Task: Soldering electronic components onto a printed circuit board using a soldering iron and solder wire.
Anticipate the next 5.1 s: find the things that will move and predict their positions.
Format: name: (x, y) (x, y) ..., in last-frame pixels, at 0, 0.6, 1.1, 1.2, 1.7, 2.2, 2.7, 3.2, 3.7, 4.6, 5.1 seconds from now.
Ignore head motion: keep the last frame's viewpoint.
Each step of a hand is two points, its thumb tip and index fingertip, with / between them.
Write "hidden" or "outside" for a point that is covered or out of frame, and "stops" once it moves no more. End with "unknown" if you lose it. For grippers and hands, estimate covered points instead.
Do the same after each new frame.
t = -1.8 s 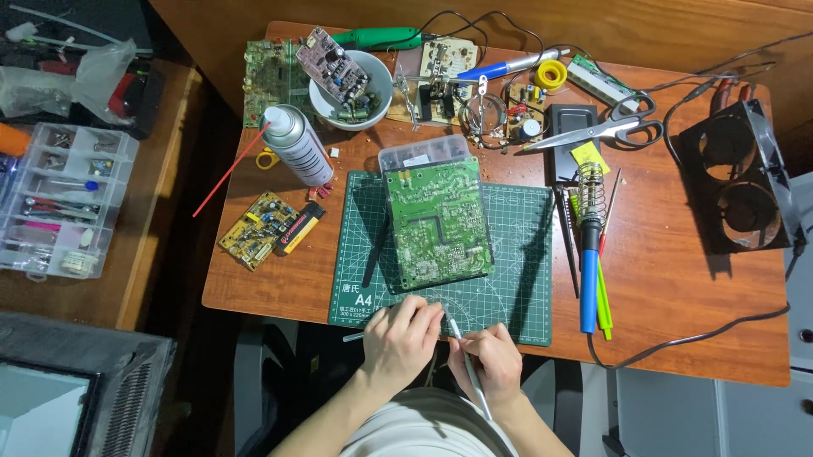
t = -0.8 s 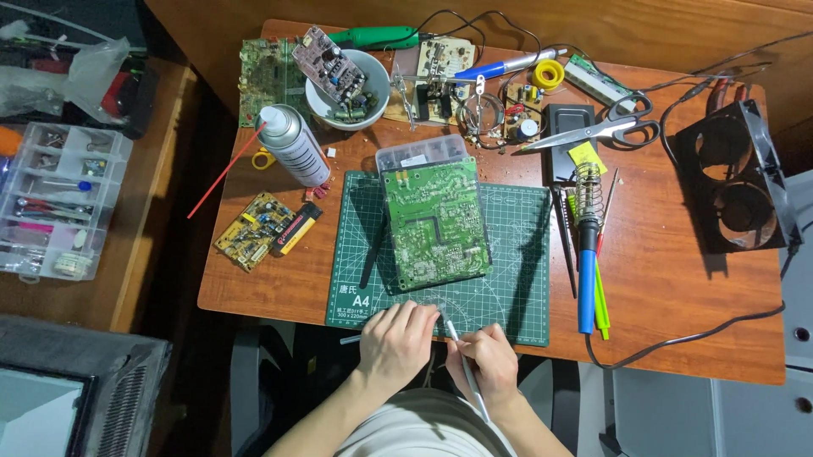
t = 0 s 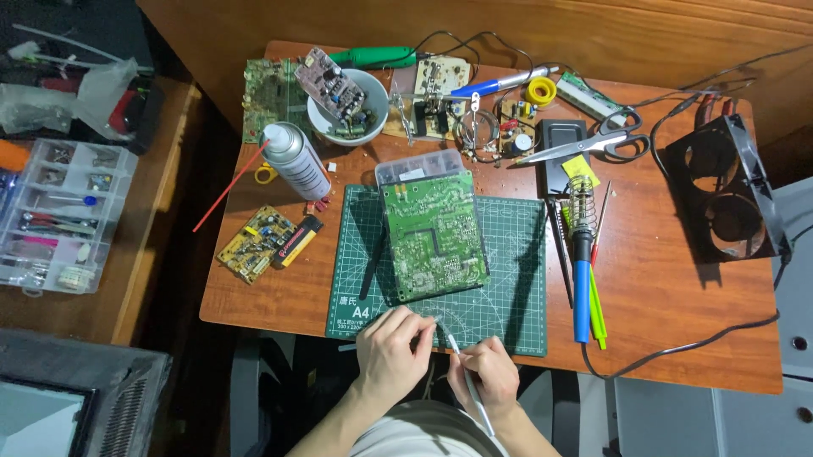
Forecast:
silver craft knife: (466, 378) (465, 380) (465, 379) (465, 378) (467, 379) (466, 377) (463, 373) (466, 367) (482, 363) (493, 374) (497, 372)
right hand: (454, 357)/(463, 370) (452, 357)/(462, 373) (452, 355)/(462, 371) (452, 356)/(461, 370) (452, 352)/(463, 370) (450, 347)/(459, 364) (448, 342)/(462, 362) (448, 339)/(462, 357) (467, 343)/(478, 347) (479, 351)/(485, 360) (484, 349)/(497, 367)

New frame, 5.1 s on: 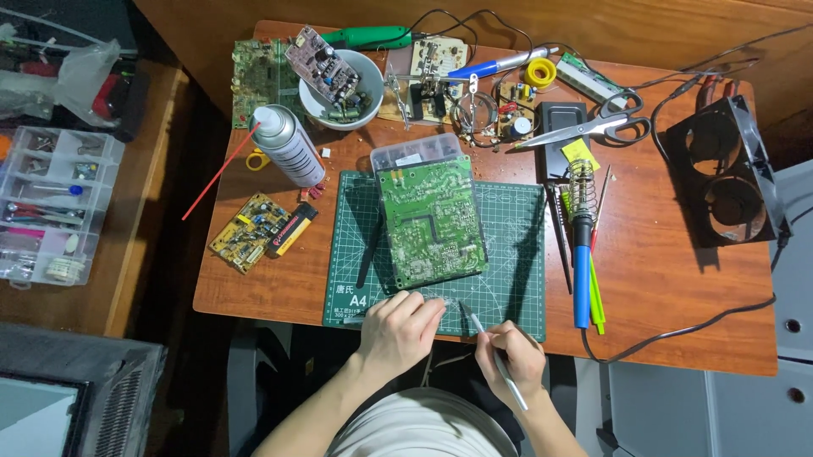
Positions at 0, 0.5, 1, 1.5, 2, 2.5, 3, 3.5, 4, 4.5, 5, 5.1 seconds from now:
silver craft knife: (497, 358) (499, 359) (502, 355) (505, 345) (505, 339) (509, 340) (512, 354) (507, 354) (505, 350) (502, 350) (495, 355) (496, 357)
gray ribbon cable strip: (393, 312) (380, 313) (353, 299) (348, 307) stops
black tweezers: (368, 255) (368, 255) (368, 255) (357, 241) (397, 313) (426, 314) (426, 307) stops
left hand: (443, 306)/(440, 305) (430, 303)/(426, 303) (380, 281)/(380, 273) (351, 244)/(354, 224) (421, 315)/(422, 306) (431, 316)/(432, 304) (429, 305)/(428, 302) (432, 306)/(431, 301) stops
right hand: (483, 335)/(496, 353) (484, 332)/(496, 348) (485, 328)/(496, 347) (487, 324)/(490, 332) (483, 324)/(489, 324) (489, 320)/(500, 330) (496, 324)/(509, 349) (492, 324)/(505, 350) (491, 320)/(502, 348) (490, 321)/(499, 348) (482, 324)/(496, 359) (487, 325)/(502, 360)

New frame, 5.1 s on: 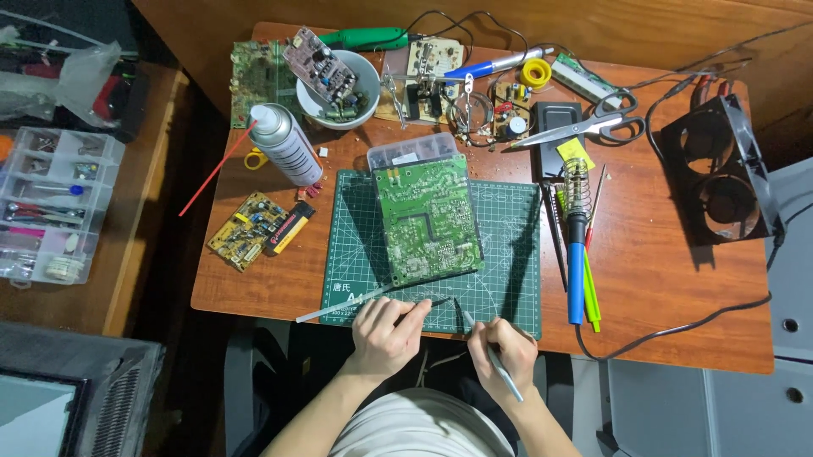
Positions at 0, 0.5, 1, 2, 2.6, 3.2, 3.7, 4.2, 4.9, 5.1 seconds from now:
right hand: (481, 322)/(496, 356) (489, 324)/(499, 350) (478, 316)/(492, 341) (484, 313)/(492, 337) (477, 309)/(489, 333) (474, 315)/(494, 346) (481, 316)/(493, 339) stops

